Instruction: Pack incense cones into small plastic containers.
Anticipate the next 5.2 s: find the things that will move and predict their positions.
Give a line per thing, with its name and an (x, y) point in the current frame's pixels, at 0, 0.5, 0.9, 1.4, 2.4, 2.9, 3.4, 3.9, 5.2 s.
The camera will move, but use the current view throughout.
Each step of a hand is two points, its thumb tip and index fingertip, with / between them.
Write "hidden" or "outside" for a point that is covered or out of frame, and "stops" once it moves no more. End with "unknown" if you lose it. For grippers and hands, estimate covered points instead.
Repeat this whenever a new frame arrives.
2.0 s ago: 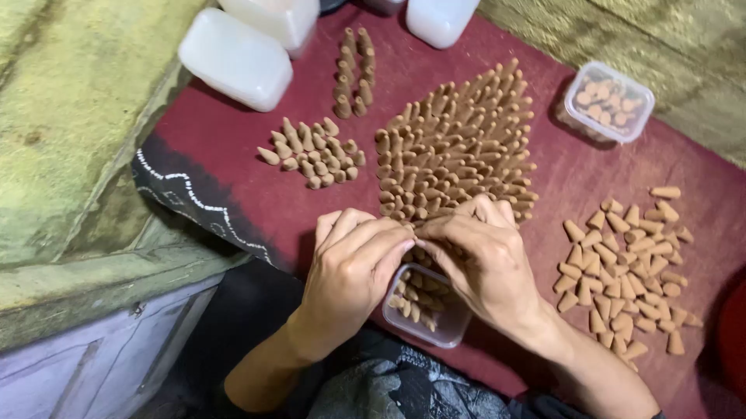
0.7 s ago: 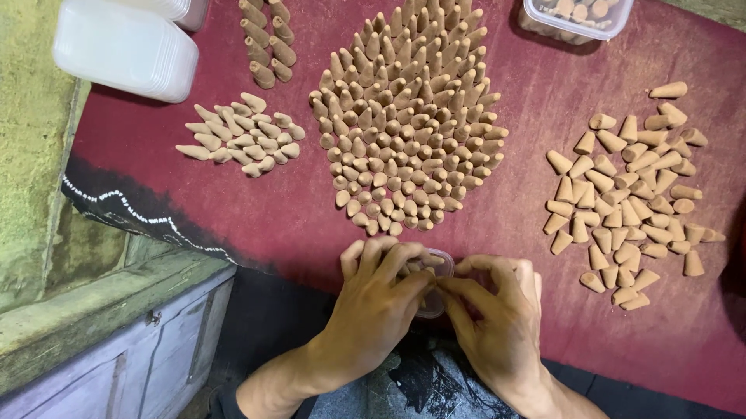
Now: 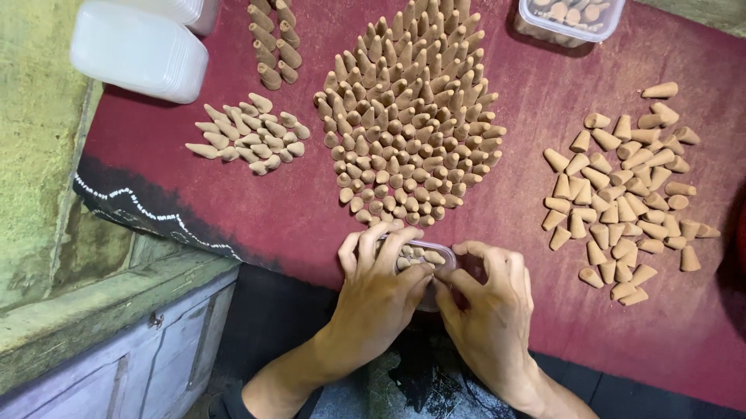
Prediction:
pale pointed incense cone: hidden hidden hidden hidden (316, 147) (331, 166) (419, 234) (438, 291) (443, 306)
left hand: (432, 277)/(434, 268) (431, 279)/(429, 276) (425, 282)/(435, 270) (340, 229)/(327, 216) (236, 180)/(234, 173) (234, 205)/(233, 197) (375, 261)/(377, 257) (430, 299)/(434, 292) (373, 276)/(368, 249)
right hand: (439, 281)/(441, 270) (440, 282)/(442, 273) (440, 288)/(445, 275) (395, 242)/(403, 218) (259, 172)/(257, 169) (254, 201)/(243, 197) (392, 269)/(396, 249) (443, 305)/(444, 293) (424, 325)/(454, 276)

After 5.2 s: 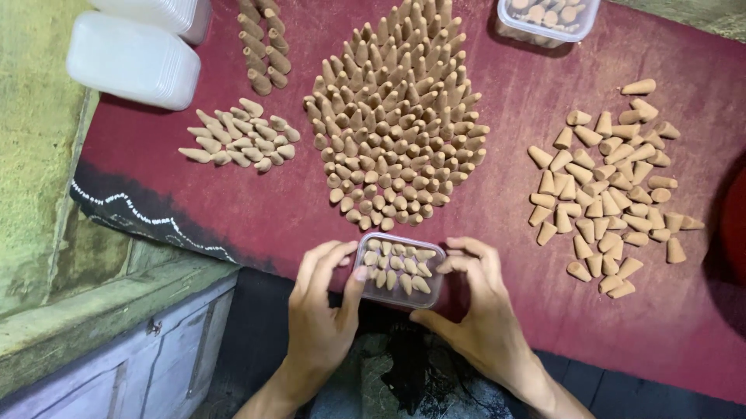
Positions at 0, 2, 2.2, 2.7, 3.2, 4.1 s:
small clear plastic container: (399, 270) (519, 274) stops
stubby tan incense cone: hidden (611, 219) (611, 219) (605, 214) (602, 218) (597, 249)
left hand: (359, 270)/(354, 244) (516, 230)/(499, 204) (528, 234)/(506, 206) (602, 224)/(594, 211) (603, 224)/(593, 220) (597, 260)/(603, 245)

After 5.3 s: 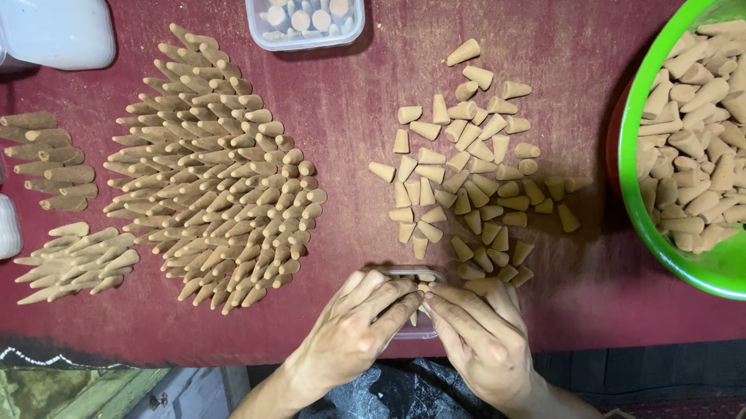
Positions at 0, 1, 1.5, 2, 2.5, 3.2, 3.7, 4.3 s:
stubby tan incense cone: (423, 289) (417, 288) (426, 303) hidden hidden hidden hidden hidden
stubby tan incense cone: (462, 248) (462, 248) (462, 248) (462, 248) (469, 252) (436, 318) (418, 313) (414, 308)
left hand: (406, 306)/(417, 294) (411, 308)/(409, 288) (412, 314)/(417, 290) (445, 279)/(456, 252) (460, 287)/(460, 248) (416, 349)/(432, 321) (405, 345)/(416, 317) (412, 343)/(413, 316)
right hand: (427, 304)/(427, 294) (420, 311)/(419, 294) (433, 315)/(438, 296) (463, 266)/(481, 252) (470, 264)/(475, 253) (435, 336)/(439, 326) (419, 328)/(422, 320) (416, 345)/(426, 317)

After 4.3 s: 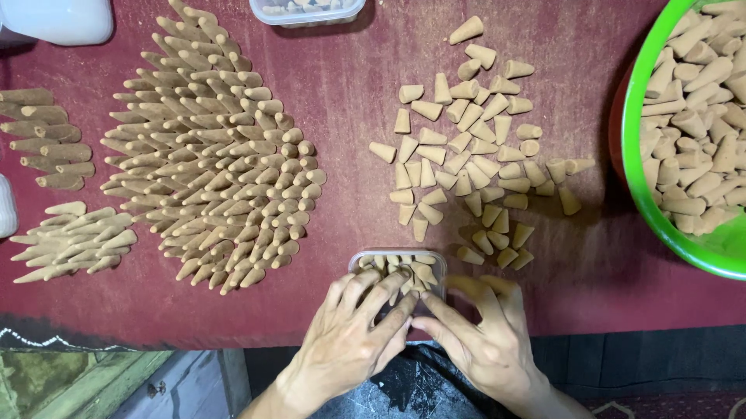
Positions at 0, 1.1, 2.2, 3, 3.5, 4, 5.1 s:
stubby tan incense cone: (521, 235) (521, 235) (473, 267) (411, 272) (408, 271) (403, 272) hidden
left hand: (411, 321)/(412, 294) (455, 302)/(464, 275) (463, 316)/(490, 273) (403, 317)/(402, 276) (404, 308)/(398, 270) (403, 307)/(393, 275) (423, 280)/(419, 248)
right hand: (416, 323)/(425, 294) (522, 259)/(547, 241) (497, 280)/(506, 264) (412, 285)/(416, 281) (409, 287)/(412, 284) (405, 283)/(407, 280) (468, 238)/(478, 224)

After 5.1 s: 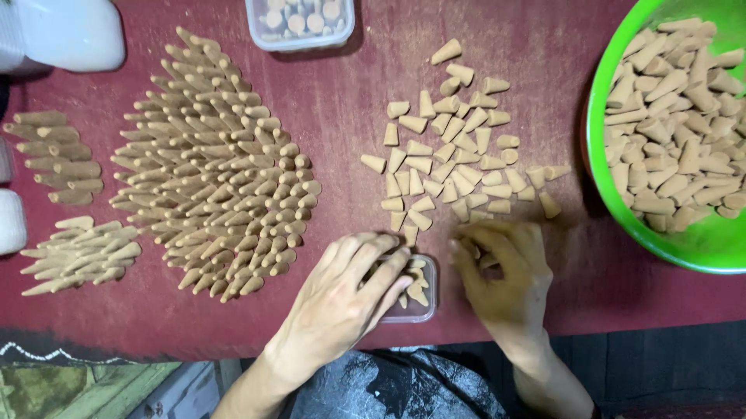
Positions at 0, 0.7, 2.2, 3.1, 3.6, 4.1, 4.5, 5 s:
stubby tan incense cone: (449, 191) (450, 199) (393, 285) (395, 284) (392, 296) (391, 294) (395, 287) (399, 280)
left hand: (411, 281)/(407, 251) (423, 221)/(445, 197) (379, 330)/(384, 306) (378, 334)/(384, 311) (380, 326)/(383, 300) (381, 324)/(383, 299) (387, 287)/(384, 253) (395, 201)/(409, 171)
right hand: (453, 242)/(463, 229) (450, 215)/(462, 194) (392, 314)/(396, 312) (388, 330)/(394, 311) (388, 328)/(394, 304) (393, 323)/(396, 302) (431, 269)/(433, 259) (427, 178)/(432, 162)

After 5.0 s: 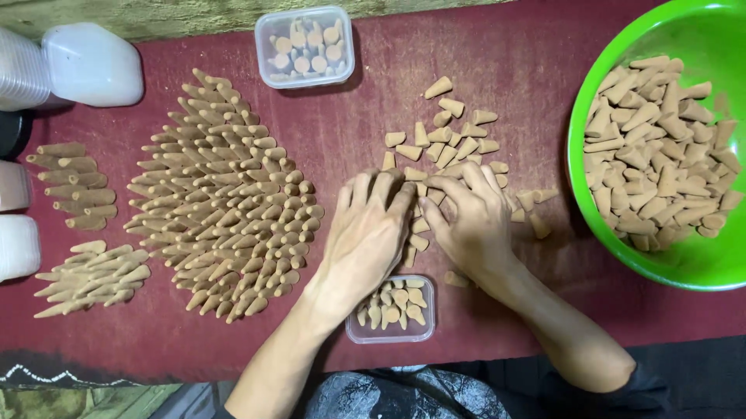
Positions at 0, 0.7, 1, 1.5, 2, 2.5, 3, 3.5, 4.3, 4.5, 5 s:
stubby tan incense cone: (421, 190) (398, 251) (376, 294) (370, 295) (373, 293) (378, 296) (381, 296) hidden hidden hidden hidden
stubby tan incense cone: hidden hidden hidden hidden hidden hidden hidden hidden (475, 221) (471, 220) (445, 259)
left hand: (395, 221)/(407, 193) (386, 285)/(396, 254) (366, 329)/(375, 305) (362, 331)/(367, 302) (359, 332)/(368, 304) (368, 329)/(373, 303) (373, 329)/(375, 301) (420, 273)/(420, 244) (425, 227)/(453, 207) (426, 226)/(452, 208) (416, 288)/(434, 261)
right hand: (424, 199)/(429, 185) (409, 266)/(408, 250) (390, 313)/(386, 304) (378, 312)/(374, 306) (375, 312)/(375, 300) (379, 319)/(383, 302) (390, 322)/(395, 305) (449, 260)/(459, 246) (461, 216)/(472, 209) (458, 218)/(471, 209) (449, 268)/(449, 253)

